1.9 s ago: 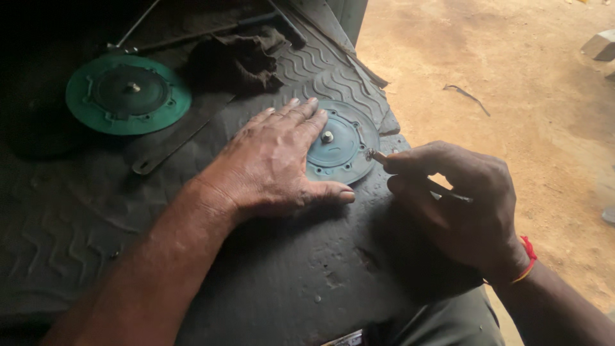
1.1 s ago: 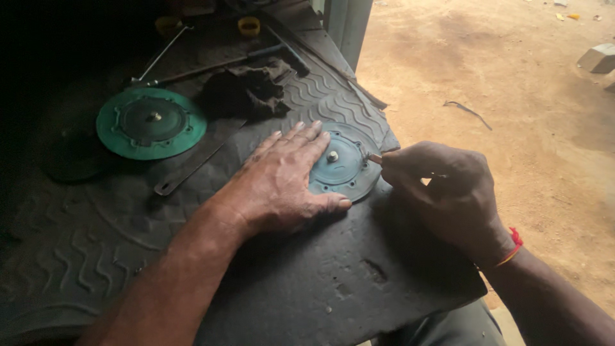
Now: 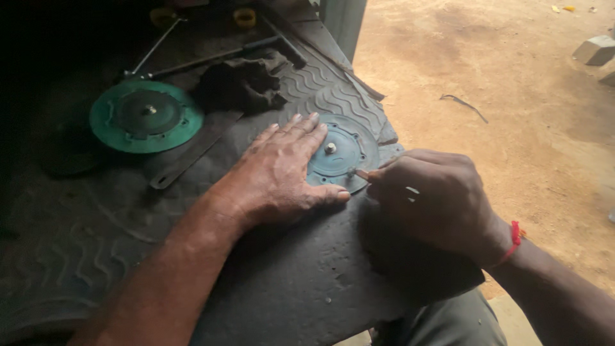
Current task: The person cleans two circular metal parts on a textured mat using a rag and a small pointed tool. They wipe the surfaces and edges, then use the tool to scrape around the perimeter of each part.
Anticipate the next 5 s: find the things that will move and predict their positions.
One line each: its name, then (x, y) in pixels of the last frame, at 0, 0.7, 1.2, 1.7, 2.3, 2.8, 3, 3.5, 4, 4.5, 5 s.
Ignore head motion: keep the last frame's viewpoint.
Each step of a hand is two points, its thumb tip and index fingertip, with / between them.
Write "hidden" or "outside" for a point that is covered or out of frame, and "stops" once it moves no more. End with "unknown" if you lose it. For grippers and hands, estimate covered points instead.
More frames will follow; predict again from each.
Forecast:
small thin brush-like scraping tool: (366, 176) (370, 168) (383, 157) (381, 159) (376, 171) (375, 174) (379, 171) (374, 174) (383, 174) (380, 168) (381, 175)
left hand: (342, 197)/(320, 121) (342, 197)/(317, 123) (329, 206)/(312, 132) (344, 197)/(323, 128) stops
right hand: (378, 194)/(381, 188) (380, 181)/(386, 173) (388, 165)/(396, 160) (388, 167)/(395, 167) (381, 180)/(388, 181) (386, 183)/(392, 183) (389, 178)/(393, 177) (387, 182)/(391, 182) (392, 176)/(397, 176) (390, 173)/(396, 172) (391, 178)/(396, 179)

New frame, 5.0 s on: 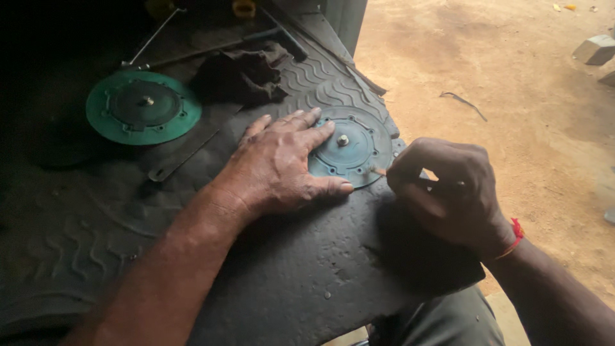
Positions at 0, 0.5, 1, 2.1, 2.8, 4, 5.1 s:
small thin brush-like scraping tool: (383, 172) (389, 154) (377, 166) (390, 153) (392, 155) (379, 172) (392, 173)
left hand: (346, 193)/(327, 123) (352, 203)/(319, 128) (356, 200)/(320, 125) (338, 139)/(335, 111) (346, 148)/(340, 112) (345, 150)/(334, 120) (347, 149)/(335, 121)
right hand: (394, 175)/(399, 176) (397, 160)/(398, 157) (386, 173)/(393, 172) (400, 159)/(402, 158) (401, 162)/(399, 159) (390, 182)/(400, 178) (403, 184)/(406, 183)

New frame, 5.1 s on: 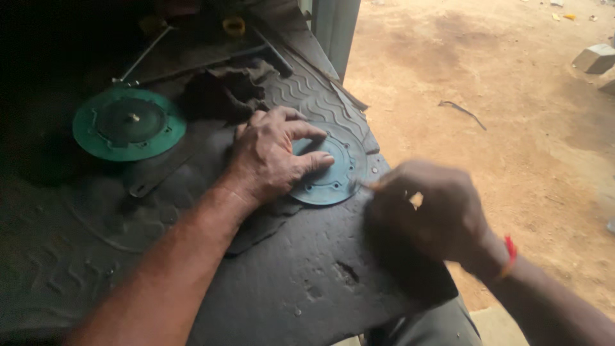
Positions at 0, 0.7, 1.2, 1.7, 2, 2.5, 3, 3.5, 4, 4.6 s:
blue-gray round disc with center bolt: (332, 164) (327, 163) (323, 161) (320, 162) (322, 164) (320, 164) (318, 166) (323, 167) (340, 175) (316, 166)
small thin brush-like scraping tool: (372, 186) (375, 162) (373, 164) (372, 165) (375, 170) (373, 167) (367, 170) (387, 190) (396, 188) (386, 189)
left hand: (330, 162)/(320, 135) (325, 164)/(321, 142) (320, 162)/(322, 144) (317, 162)/(321, 145) (317, 161)/(322, 145) (315, 163)/(321, 146) (314, 163)/(322, 146) (343, 188)/(328, 144) (339, 166)/(327, 146) (332, 226)/(326, 140)
right hand: (383, 197)/(386, 196) (385, 178)/(385, 176) (387, 183)/(389, 180) (385, 187)/(384, 182) (389, 193)/(387, 186) (383, 191)/(376, 180) (387, 193)/(378, 181) (401, 209)/(401, 192) (418, 214)/(412, 192) (402, 213)/(396, 192)

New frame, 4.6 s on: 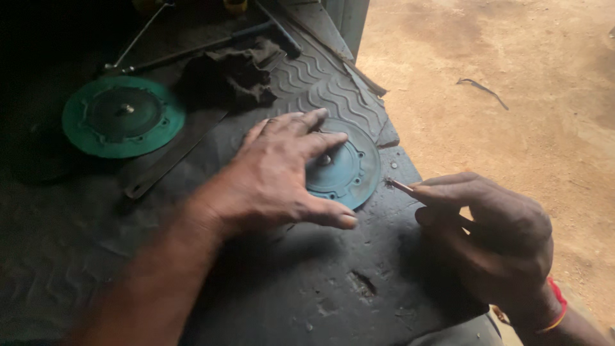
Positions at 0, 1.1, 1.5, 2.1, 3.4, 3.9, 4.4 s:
blue-gray round disc with center bolt: (329, 162) (328, 164) (330, 162) (335, 159) (343, 153) stops
small thin brush-like scraping tool: (408, 190) (369, 186) (369, 192) (388, 186) (388, 183) (389, 187) (390, 180)
left hand: (346, 230)/(340, 133) (324, 227)/(323, 136) (327, 228)/(324, 134) (350, 217)/(326, 128) (355, 221)/(337, 144) (355, 220)/(338, 142) (345, 220)/(333, 125)
right hand: (427, 218)/(421, 195) (381, 209)/(373, 196) (388, 216)/(389, 206) (401, 200)/(398, 191) (396, 197)/(402, 188) (400, 200)/(401, 188) (402, 193)/(400, 180)

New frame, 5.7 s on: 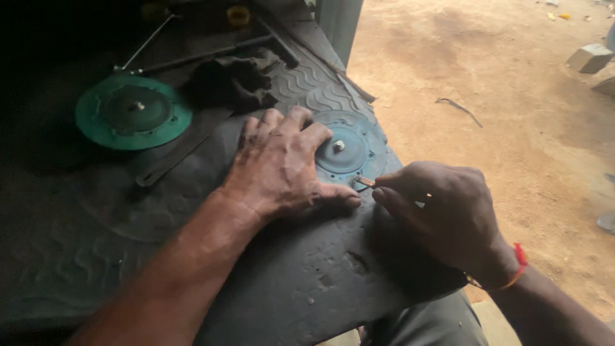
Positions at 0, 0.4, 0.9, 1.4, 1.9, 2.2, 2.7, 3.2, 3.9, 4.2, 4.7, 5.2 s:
small thin brush-like scraping tool: (371, 184) (392, 165) (386, 171) (378, 171) (378, 172) (378, 178) (389, 166) (391, 169) (373, 175) (372, 176) (392, 178) (392, 168)
left hand: (362, 205)/(328, 135) (355, 207)/(340, 108) (348, 205)/(334, 126) (348, 206)/(333, 124) (348, 203)/(333, 124) (348, 203)/(335, 124) (350, 205)/(334, 126) (349, 205)/(334, 125) (357, 205)/(331, 121) (358, 205)/(329, 124) (347, 199)/(337, 119) (355, 205)/(337, 137)
right hand: (381, 195)/(385, 186) (402, 175)/(405, 167) (399, 182)/(391, 171) (386, 178)/(390, 177) (390, 184)/(390, 179) (388, 191)/(392, 186) (400, 178)/(403, 174) (400, 180)/(400, 173) (385, 184)/(387, 177) (382, 187)/(385, 183) (396, 192)/(393, 176) (405, 182)/(402, 173)

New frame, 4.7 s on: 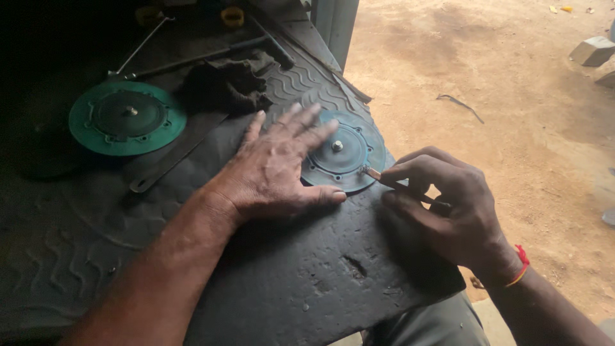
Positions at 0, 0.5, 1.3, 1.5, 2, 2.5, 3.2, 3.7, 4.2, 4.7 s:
small thin brush-like scraping tool: (386, 181) (386, 170) (384, 169) (382, 171) (364, 186) (370, 186) (381, 177) (377, 177) (377, 179) (380, 171)
left hand: (341, 203)/(330, 122) (349, 209)/(331, 140) (348, 210)/(330, 141) (349, 212)/(330, 139) (352, 207)/(329, 138) (352, 208)/(331, 140) (348, 216)/(320, 147) (335, 213)/(326, 136) (351, 213)/(331, 136) (358, 210)/(326, 139)
right hand: (390, 195)/(387, 179) (399, 185)/(396, 176) (386, 179)/(390, 180) (387, 186)/(389, 186) (377, 205)/(377, 199) (376, 202)/(381, 204) (388, 191)/(397, 189) (381, 192)/(389, 188) (382, 193)/(386, 194) (387, 185)/(391, 184)

